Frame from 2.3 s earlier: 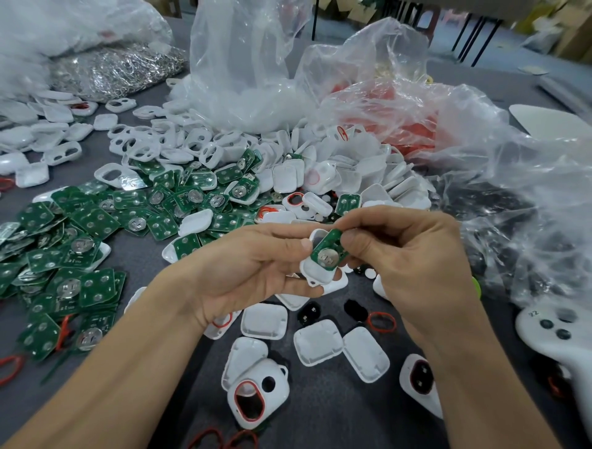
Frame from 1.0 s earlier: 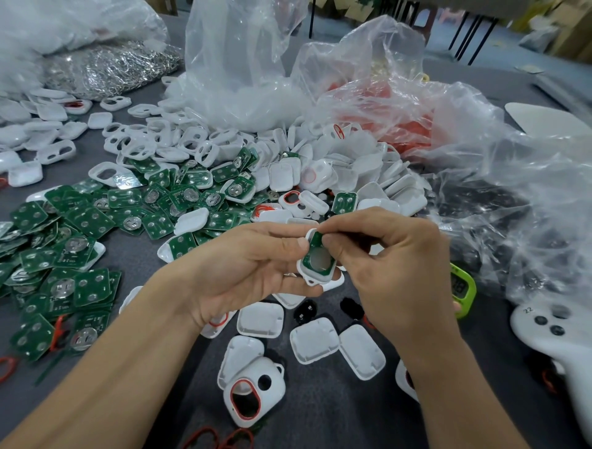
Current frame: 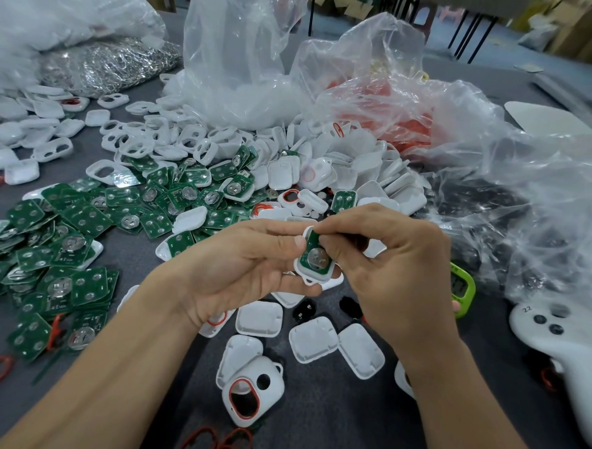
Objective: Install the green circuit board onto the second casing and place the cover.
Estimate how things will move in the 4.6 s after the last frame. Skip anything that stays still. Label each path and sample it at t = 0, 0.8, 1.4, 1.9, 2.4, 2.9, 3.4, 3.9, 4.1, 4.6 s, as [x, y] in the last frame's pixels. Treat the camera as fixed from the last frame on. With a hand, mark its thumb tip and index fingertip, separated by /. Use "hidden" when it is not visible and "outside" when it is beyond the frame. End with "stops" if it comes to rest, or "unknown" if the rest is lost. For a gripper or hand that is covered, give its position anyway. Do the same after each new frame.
green circuit board with coin cell: [316, 255] [316, 242] [312, 245] [313, 249] [315, 251] [309, 249] [312, 245] [302, 237] stops
white casing with black insert and red rim: [314, 258] [316, 247] [312, 250] [312, 253] [314, 255] [308, 254] [312, 249] [300, 240] stops
plain white back cover: hidden hidden hidden hidden hidden hidden hidden [385, 278] [382, 279] [368, 235]
left hand: [310, 247]/[340, 241] [308, 248]/[335, 226] [315, 243]/[332, 233] [313, 246]/[330, 233] [311, 252]/[341, 232] [309, 247]/[332, 237] [308, 243]/[331, 231] [300, 237]/[318, 225] [300, 236]/[318, 224] [296, 229]/[318, 225]
right hand: [324, 237]/[320, 227] [331, 237]/[333, 209] [324, 242]/[321, 220] [321, 235]/[313, 226] [322, 239]/[317, 221] [310, 253]/[307, 231] [319, 243]/[316, 222] [373, 256]/[373, 246] [364, 281]/[367, 262] [362, 267]/[361, 214]

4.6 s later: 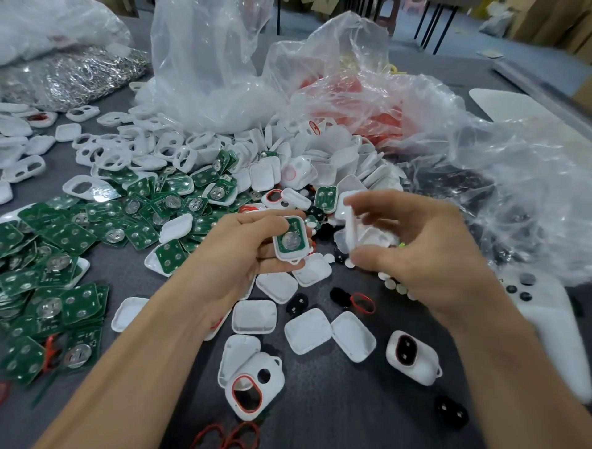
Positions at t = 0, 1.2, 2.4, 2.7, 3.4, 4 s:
green circuit board with coin cell: [290, 237] [313, 242] hidden hidden hidden hidden
white casing with black insert and red rim: [290, 240] [312, 245] [309, 260] [311, 255] [313, 247] [313, 252]
plain white back cover: [351, 229] [345, 224] [312, 256] [312, 249] [313, 242] [313, 249]
left hand: [283, 229]/[304, 223] [304, 247]/[326, 232] [308, 256]/[329, 244] [306, 251]/[327, 237] [308, 243]/[334, 222] [307, 254]/[331, 231]
right hand: [348, 259]/[342, 209] [336, 255]/[343, 198] [319, 273]/[304, 229] [314, 250]/[317, 209] [330, 232]/[315, 217] [330, 245]/[317, 229]

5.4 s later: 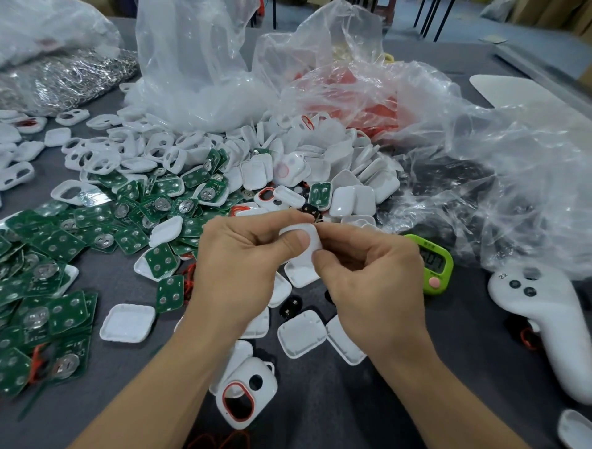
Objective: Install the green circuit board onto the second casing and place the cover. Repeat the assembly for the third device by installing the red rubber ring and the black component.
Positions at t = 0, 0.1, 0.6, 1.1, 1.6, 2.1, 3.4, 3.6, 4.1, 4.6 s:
white casing with black insert and red rim: [301, 244] [296, 241] [322, 225] [316, 229] [326, 237] [317, 243] [358, 285] [390, 347] hidden hidden
plain white back cover: [301, 242] [296, 238] [323, 222] [315, 225] hidden hidden hidden hidden hidden hidden
left hand: [301, 238]/[305, 218] [298, 236]/[304, 214] [317, 246]/[330, 233] [302, 240]/[319, 221] [310, 227]/[303, 204] [315, 237]/[315, 233] [309, 215]/[315, 229] [279, 212]/[292, 223] [205, 208]/[216, 190] [230, 204]/[220, 180]
right hand: [312, 245]/[305, 220] [306, 249]/[299, 227] [318, 245]/[319, 218] [311, 234]/[308, 217] [323, 246]/[330, 227] [315, 252]/[318, 239] [352, 281]/[347, 266] [396, 323]/[386, 305] [310, 288]/[282, 280] [256, 164]/[244, 128]

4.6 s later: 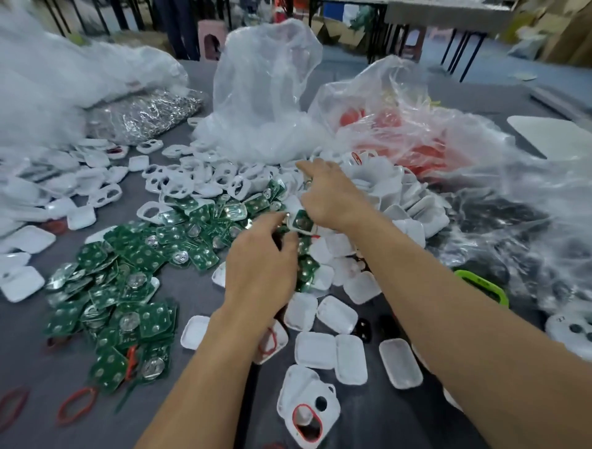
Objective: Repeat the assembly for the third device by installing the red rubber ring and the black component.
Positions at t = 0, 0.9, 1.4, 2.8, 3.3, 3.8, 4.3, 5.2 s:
white casing with oval opening: hidden hidden [385, 262] [355, 264] [366, 275] [372, 276] [363, 272] [371, 307]
red rubber ring: hidden hidden hidden [395, 262] [369, 266] [376, 269] [367, 266] [375, 301]
left hand: [291, 230]/[282, 207] [298, 230]/[285, 206] [390, 271]/[380, 237] [377, 278]/[368, 245] [366, 279]/[375, 254] [372, 273]/[382, 257] [362, 277]/[371, 258] [370, 315]/[387, 288]
right hand: [311, 194]/[301, 162] [342, 202]/[346, 196] [395, 221]/[371, 230] [395, 262]/[398, 259] [372, 261]/[377, 268] [384, 259]/[383, 267] [374, 279]/[365, 257] [380, 329]/[353, 282]

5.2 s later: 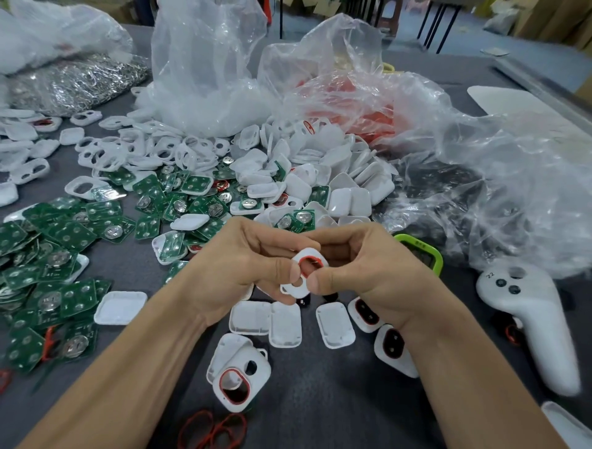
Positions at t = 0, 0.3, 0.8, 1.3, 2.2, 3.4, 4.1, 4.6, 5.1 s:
white casing with oval opening: [303, 271] [302, 238] [306, 232] [308, 225] [306, 227] [310, 225] [303, 225] stops
red rubber ring: [311, 266] [308, 234] [311, 230] [313, 223] [311, 231] [315, 223] [299, 235] [311, 230] [309, 225]
left hand: [301, 279]/[319, 252] [299, 245]/[312, 220] [311, 233]/[314, 212] [316, 215]/[324, 221] [308, 224]/[314, 218] [311, 239]/[319, 210] [313, 234]/[310, 204] [310, 238]/[310, 209] [303, 233]/[302, 206]
right hand: [311, 291]/[289, 248] [309, 233]/[316, 219] [318, 222]/[319, 225] [318, 217]/[320, 226] [320, 224]/[319, 231] [314, 221]/[323, 245] [307, 227]/[312, 235] [321, 224]/[316, 228] [312, 235]/[313, 212]

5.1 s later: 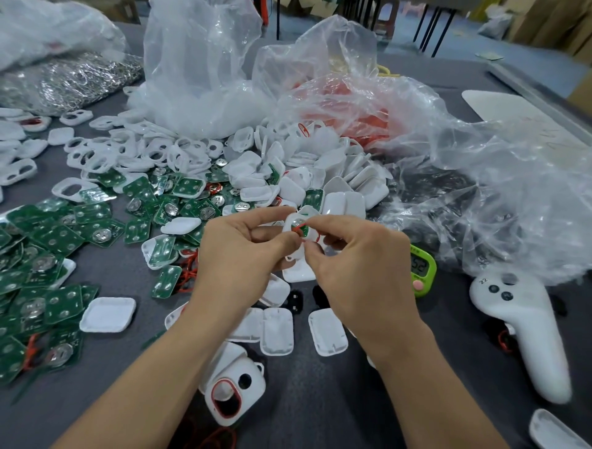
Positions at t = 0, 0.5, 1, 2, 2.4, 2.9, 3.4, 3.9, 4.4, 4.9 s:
white casing with oval opening: [296, 232] [298, 243] [293, 251] [291, 252] [296, 246] [289, 230] [280, 244] [270, 222] [164, 196] [162, 198]
red rubber ring: [302, 231] [302, 235] [295, 241] [297, 244] [299, 236] [295, 225] [283, 215] [271, 207] [163, 188] hidden
left hand: [296, 238]/[294, 211] [299, 245]/[301, 218] [298, 262]/[303, 234] [295, 252]/[302, 229] [300, 258]/[302, 218] [291, 232]/[289, 202] [306, 242]/[303, 201] [258, 207]/[272, 217] [175, 200]/[178, 189] [172, 201]/[172, 191]
right hand: [305, 241]/[306, 217] [309, 242]/[305, 225] [300, 245]/[298, 235] [297, 249]/[291, 226] [299, 240]/[302, 223] [300, 225]/[300, 222] [287, 229]/[279, 222] [302, 215]/[296, 227] [260, 167]/[238, 160] [295, 180]/[271, 176]

